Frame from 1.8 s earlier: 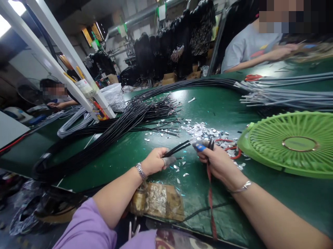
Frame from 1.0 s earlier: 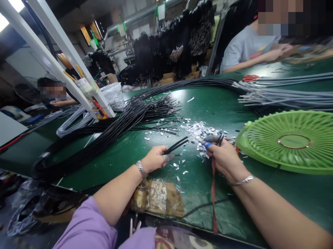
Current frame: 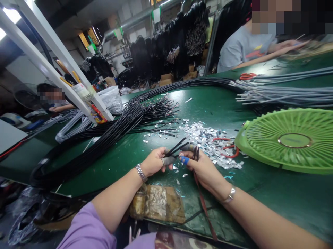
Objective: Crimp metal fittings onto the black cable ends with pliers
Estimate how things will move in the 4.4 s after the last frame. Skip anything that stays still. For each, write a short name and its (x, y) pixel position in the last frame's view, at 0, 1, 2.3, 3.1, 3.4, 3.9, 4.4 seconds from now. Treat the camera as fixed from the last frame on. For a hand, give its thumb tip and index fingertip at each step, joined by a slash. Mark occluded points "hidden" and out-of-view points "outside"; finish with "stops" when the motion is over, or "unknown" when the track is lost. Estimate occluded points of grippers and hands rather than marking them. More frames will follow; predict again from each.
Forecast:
left hand: (179, 159)/(175, 157) (179, 158)/(173, 158) (179, 161)/(171, 161) (176, 158)/(171, 161) (180, 163)/(171, 164) stops
right hand: (177, 157)/(182, 150) (180, 153)/(184, 146) (179, 155)/(186, 154) (180, 153)/(182, 150) (178, 154)/(182, 156) (177, 159)/(179, 159) (178, 156)/(180, 160)

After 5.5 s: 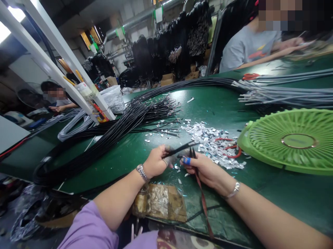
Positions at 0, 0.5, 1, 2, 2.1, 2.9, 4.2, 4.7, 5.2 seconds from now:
small bunch of black cables: (175, 151) (168, 144) (172, 146) (174, 149) (174, 149) (170, 145) (174, 147) (169, 143) (169, 143)
small pliers with red strap: (193, 155) (196, 156) (195, 156) (197, 154) (196, 154) (197, 153) (195, 156) (189, 158) (200, 149)
left hand: (178, 158)/(174, 154) (176, 150)/(169, 153) (179, 154)/(173, 156) (181, 157)/(176, 156) (182, 157)/(176, 156) (177, 154)/(172, 156) (180, 157)/(174, 157) (174, 152)/(169, 153) (175, 153)/(169, 154)
right hand: (180, 161)/(183, 160) (179, 154)/(180, 153) (180, 153)/(181, 155) (179, 157)/(183, 152) (179, 157)/(183, 152) (179, 153)/(183, 146) (177, 156)/(180, 149) (175, 158)/(176, 154) (184, 149)/(187, 151)

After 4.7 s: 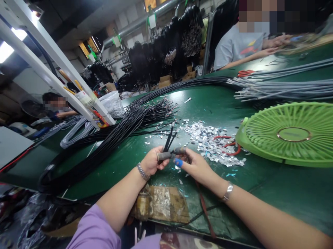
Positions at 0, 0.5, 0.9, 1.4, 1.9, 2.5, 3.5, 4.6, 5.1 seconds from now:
small bunch of black cables: (168, 145) (168, 145) (171, 146) (175, 158) (175, 161) (174, 161) (173, 165) outside outside
small pliers with red strap: (188, 158) (199, 149) (191, 157) (190, 162) (196, 162) (189, 173) (192, 164) hidden (159, 246)
pink clothespin clip: (139, 235) (139, 235) (139, 235) (139, 235) (139, 235) (139, 235) (139, 235) (139, 235) (144, 243)
left hand: (173, 153)/(168, 155) (174, 154)/(169, 156) (176, 155)/(171, 158) (179, 169)/(173, 167) (178, 173)/(171, 169) (178, 170)/(171, 168) (178, 178)/(172, 173) outside outside
right hand: (175, 159)/(176, 156) (182, 150)/(186, 151) (179, 155)/(182, 160) (181, 170)/(182, 169) (184, 169)/(187, 171) (178, 167)/(184, 178) (178, 164)/(185, 169) (184, 224)/(183, 224) (143, 240)/outside

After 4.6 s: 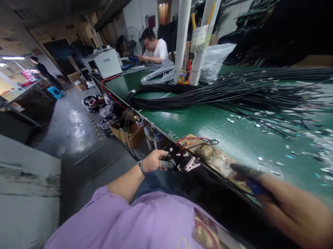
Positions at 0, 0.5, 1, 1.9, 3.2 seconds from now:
small bunch of black cables: (169, 156) (176, 158) (178, 159) (177, 165) (177, 172)
small pliers with red strap: hidden (206, 175) (199, 176) (200, 179) (204, 185)
left hand: (176, 169)/(173, 165) (179, 169)/(177, 165) (183, 168)/(180, 167) (182, 176)/(177, 171) (179, 184)/(175, 178)
right hand: (248, 184)/(240, 184) (197, 163)/(191, 174) (195, 161)/(193, 168) (201, 164)/(193, 172) (190, 176)/(190, 187)

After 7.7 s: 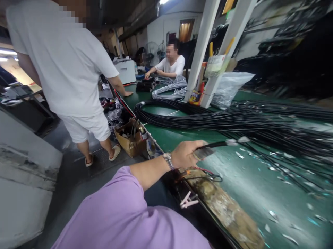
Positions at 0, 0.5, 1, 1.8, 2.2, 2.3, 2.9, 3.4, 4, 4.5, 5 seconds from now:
small bunch of black cables: (211, 145) (310, 180) (295, 180) (297, 190) (298, 177) (295, 175) (291, 192) (303, 204) (294, 196) (302, 173) (312, 187)
small pliers with red strap: hidden hidden outside outside outside outside (313, 210) (307, 208) (310, 214) (331, 219) outside
left hand: (215, 152)/(213, 156) (294, 183)/(304, 180) (293, 187)/(289, 192) (306, 202)/(285, 192) (312, 194)/(282, 189) (307, 191)/(279, 184) (273, 184)/(270, 183) (273, 186)/(279, 188) (276, 187)/(275, 187) (317, 196)/(287, 191) (329, 208)/(289, 199)

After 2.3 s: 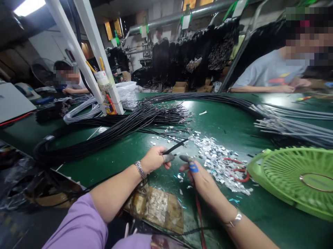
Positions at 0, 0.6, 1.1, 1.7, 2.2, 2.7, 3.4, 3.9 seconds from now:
small bunch of black cables: (172, 149) (177, 160) (182, 165) (179, 163) (172, 147) (178, 154) (184, 166) (170, 145)
small pliers with red strap: (191, 166) (184, 168) (183, 169) (185, 172) (190, 168) (198, 169) (191, 163) (198, 165)
left hand: (179, 157)/(171, 160) (170, 161)/(170, 161) (169, 164)/(172, 162) (171, 163)/(172, 162) (181, 160)/(174, 163) (186, 165)/(177, 168) (169, 167)/(171, 165) (179, 155)/(171, 161)
right hand: (187, 162)/(180, 164) (182, 163)/(183, 175) (179, 167)/(181, 174) (182, 165)/(184, 175) (182, 166)/(180, 173) (187, 167)/(186, 158) (180, 169)/(185, 164) (186, 161)/(186, 158)

